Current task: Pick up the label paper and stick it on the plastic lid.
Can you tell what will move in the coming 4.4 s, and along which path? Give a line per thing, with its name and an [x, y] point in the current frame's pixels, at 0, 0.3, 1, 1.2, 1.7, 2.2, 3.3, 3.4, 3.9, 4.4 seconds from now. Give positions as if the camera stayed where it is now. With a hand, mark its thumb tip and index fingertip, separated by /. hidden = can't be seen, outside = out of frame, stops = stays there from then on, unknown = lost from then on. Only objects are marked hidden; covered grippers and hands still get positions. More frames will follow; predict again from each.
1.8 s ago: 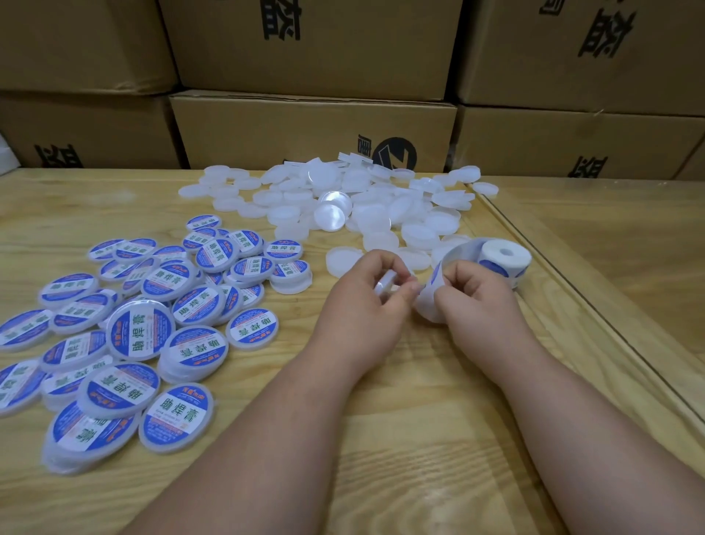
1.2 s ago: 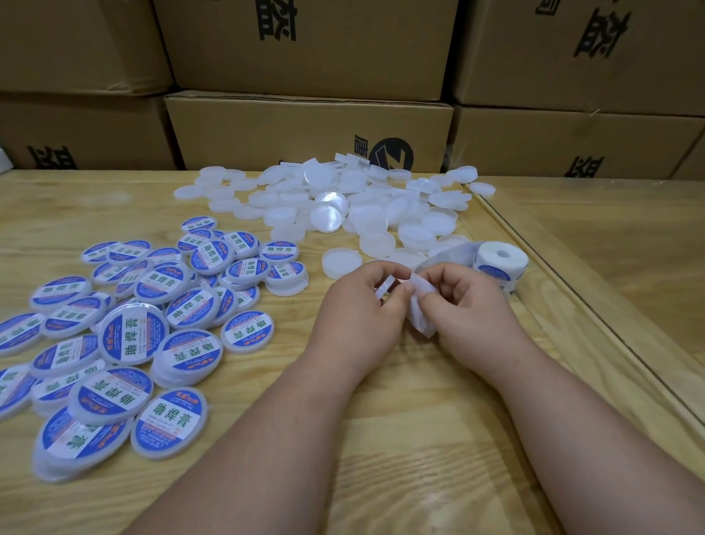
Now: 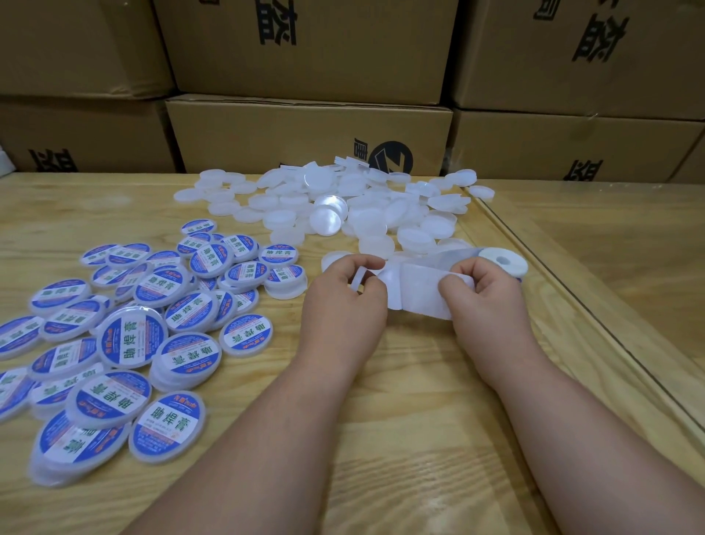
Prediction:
round white plastic lid: [359, 278] [353, 275] [350, 276] [351, 276] [369, 278] [380, 281] [376, 275] [378, 274] [372, 273] [288, 251]
round blue and white label: [389, 283] [391, 283] [390, 284] [396, 275] [403, 272] [381, 286] [376, 275] [378, 274] [372, 273] [288, 251]
left hand: [367, 282]/[386, 264] [364, 284]/[382, 264] [365, 284]/[383, 262] [370, 273]/[387, 263] [352, 257]/[390, 247] [370, 284]/[400, 259] [388, 294]/[400, 250] [392, 290]/[398, 248] [345, 227]/[394, 252] [311, 234]/[314, 238]
right hand: [448, 287]/[449, 292] [450, 284]/[449, 278] [408, 293]/[406, 293] [413, 289]/[410, 284] [428, 276]/[422, 285] [402, 286]/[398, 302] [411, 282]/[396, 277] [416, 282]/[400, 274] [460, 273]/[444, 263] [460, 276]/[444, 267]

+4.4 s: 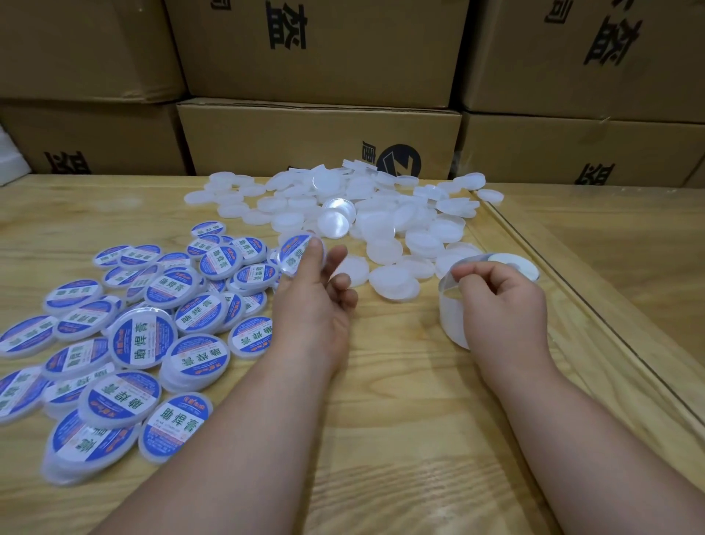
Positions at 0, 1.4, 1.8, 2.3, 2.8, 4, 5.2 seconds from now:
round white plastic lid: [296, 255] [290, 277] stops
round white plastic lid: [391, 280] [384, 296] [390, 292] [385, 294] [376, 285] [388, 290] [374, 293]
round blue and white label: [296, 255] [290, 276] stops
left hand: [320, 238]/[323, 242] [379, 307]/[378, 267] [380, 288]/[387, 275] [384, 303]/[384, 270] [386, 280]/[380, 296] [409, 282]/[410, 260] [367, 264]/[377, 253]
right hand: [469, 281]/[453, 272] [459, 294]/[463, 313] [459, 294]/[468, 315] [450, 278]/[480, 318] [450, 282]/[475, 307] [420, 295]/[404, 292] [435, 282]/[435, 281]

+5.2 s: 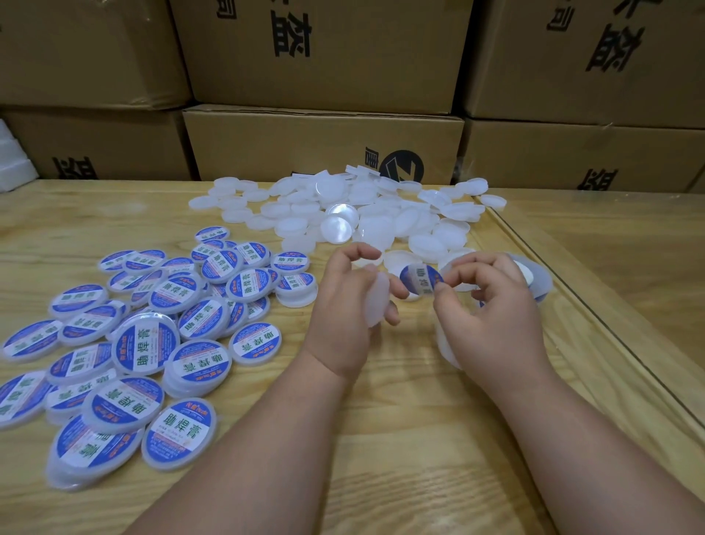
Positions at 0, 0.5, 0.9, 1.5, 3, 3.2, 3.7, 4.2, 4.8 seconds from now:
roll of labels with backing strip: [525, 279] [525, 279] [525, 279] [525, 279] [507, 273] [507, 273] [505, 273] [504, 273] [504, 280]
round white plastic lid: [377, 299] [384, 290] [392, 293] [390, 292] [375, 262] [367, 267] [314, 255] [243, 287] [243, 287]
round white plastic lid: [342, 281] [342, 281] [342, 281] [342, 281] [342, 281] [342, 281] [342, 281] [342, 281] [385, 302]
round blue and white label: [421, 279] [401, 293] [395, 297] [392, 294] [376, 262] [367, 267] [314, 255] [243, 287] [243, 287]
left hand: [370, 270]/[380, 259] [368, 249]/[408, 259] [389, 289]/[415, 270] [392, 312]/[417, 269] [411, 265]/[399, 266] [401, 259]/[398, 252] [293, 252]/[351, 248] [354, 256]/[368, 247] [394, 310]/[386, 276]
right hand: [438, 288]/[438, 287] [423, 294]/[420, 306] [421, 296]/[415, 315] [420, 297]/[408, 297] [466, 289]/[450, 280] [466, 290]/[450, 281] [466, 290]/[449, 283] [464, 285]/[462, 303] [432, 312]/[447, 326]

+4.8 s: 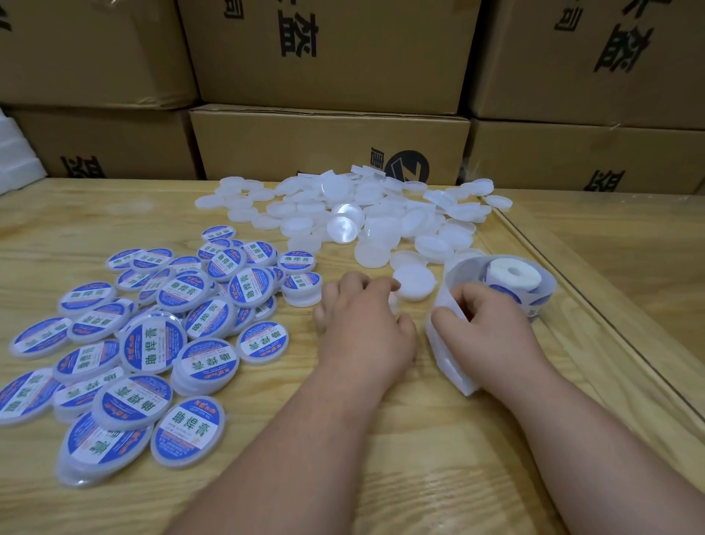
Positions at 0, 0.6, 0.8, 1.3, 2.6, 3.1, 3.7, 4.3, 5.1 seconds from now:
roll of labels with backing strip: [514, 281] [514, 281] [512, 282] [511, 277] [501, 278] [501, 269] [508, 271] [504, 277] [504, 277]
round white plastic lid: [392, 302] [379, 294] [393, 294] [403, 298] [391, 294] [366, 282] [375, 286] [367, 290] [391, 288]
round blue and white label: hidden hidden hidden hidden [422, 288] [404, 275] [418, 282] [435, 273] [399, 295]
left hand: [401, 311]/[393, 277] [402, 280]/[414, 283] [430, 284]/[415, 287] [437, 295]/[431, 287] [409, 284]/[415, 278] [377, 274]/[394, 264] [392, 277]/[408, 271] [358, 271]/[376, 262] [389, 288]/[414, 269]
right hand: [440, 312]/[454, 327] [445, 326]/[464, 330] [437, 320]/[453, 333] [432, 289]/[425, 308] [441, 311]/[420, 292] [470, 297]/[461, 278] [439, 292]/[435, 286] [447, 291]/[444, 290] [416, 306]/[409, 320]

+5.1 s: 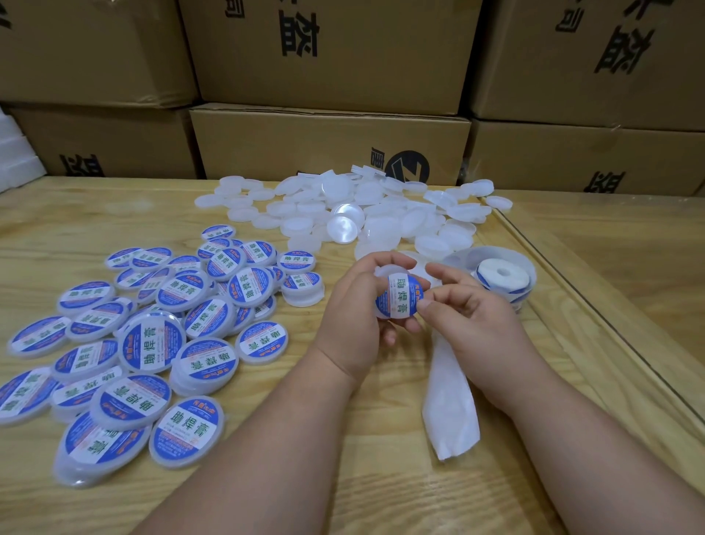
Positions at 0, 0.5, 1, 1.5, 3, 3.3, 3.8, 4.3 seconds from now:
round white plastic lid: [391, 288] [396, 290] [397, 291] [393, 289] [278, 269] [260, 281] [288, 335] [288, 335]
round blue and white label: [399, 296] [400, 297] [401, 296] [396, 290] [278, 269] [260, 281] [288, 334] [288, 334]
left hand: [390, 288]/[414, 269] [390, 288]/[418, 271] [391, 291]/[420, 272] [388, 298]/[421, 267] [264, 268]/[323, 244] [276, 262]/[307, 266] [425, 324]/[432, 280] [429, 330]/[429, 263]
right hand: [416, 307]/[409, 321] [413, 307]/[410, 324] [416, 306]/[410, 323] [418, 296]/[406, 303] [461, 279]/[445, 277] [457, 281]/[447, 282] stops

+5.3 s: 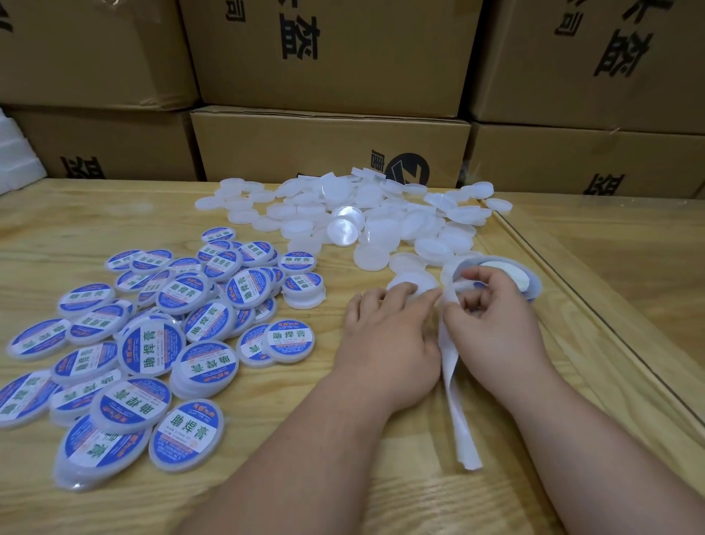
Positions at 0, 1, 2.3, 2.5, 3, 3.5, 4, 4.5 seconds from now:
roll of labels with backing strip: [504, 276] [504, 272] [500, 278] [498, 278] [497, 278] [489, 275] [490, 271] [490, 268]
round white plastic lid: [413, 283] [413, 289] [388, 301] [389, 287] [404, 300] [366, 282] [362, 281] [380, 289]
round blue and white label: hidden [470, 279] [436, 289] [432, 290] [436, 291] [410, 276] [407, 275] [429, 285]
left hand: [427, 330]/[438, 281] [438, 330]/[442, 286] [387, 301]/[407, 277] [391, 285]/[414, 275] [435, 293]/[442, 283] [381, 273]/[396, 264] [380, 272]/[394, 261] [405, 279]/[421, 271]
right hand: [447, 301]/[456, 274] [494, 257]/[477, 328] [436, 302]/[433, 303] [439, 304]/[431, 306] [433, 298]/[424, 296] [446, 310]/[432, 297] [454, 296]/[450, 277] [441, 290]/[441, 275]

